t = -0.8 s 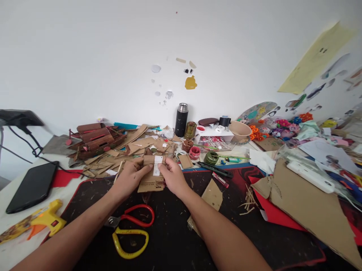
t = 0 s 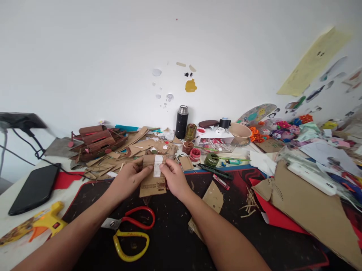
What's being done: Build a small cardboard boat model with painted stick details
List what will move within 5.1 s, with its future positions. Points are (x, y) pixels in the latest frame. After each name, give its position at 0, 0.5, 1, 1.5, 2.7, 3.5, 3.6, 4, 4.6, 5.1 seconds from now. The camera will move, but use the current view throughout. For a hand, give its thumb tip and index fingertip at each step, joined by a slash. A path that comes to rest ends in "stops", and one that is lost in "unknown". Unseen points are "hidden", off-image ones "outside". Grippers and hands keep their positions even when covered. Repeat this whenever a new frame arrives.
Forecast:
brown cardboard piece with white label: (153, 175) (149, 178) (147, 180) (150, 181) (149, 181) (150, 178) (150, 178) (147, 175) (150, 164) (148, 155)
left hand: (157, 168)/(158, 163) (158, 169)/(157, 164) (157, 166)/(153, 165) (159, 169)/(154, 170) (155, 165)/(156, 165) (156, 165)/(155, 165) (156, 164)/(155, 164) (152, 160)/(151, 160) (150, 157)/(142, 182) (141, 157)/(140, 159)
right hand: (158, 164)/(159, 169) (153, 167)/(153, 167) (152, 167)/(153, 169) (153, 167)/(156, 171) (155, 165)/(158, 170) (157, 164)/(158, 169) (156, 164)/(157, 168) (155, 166)/(156, 168) (156, 170)/(155, 172) (158, 164)/(157, 159)

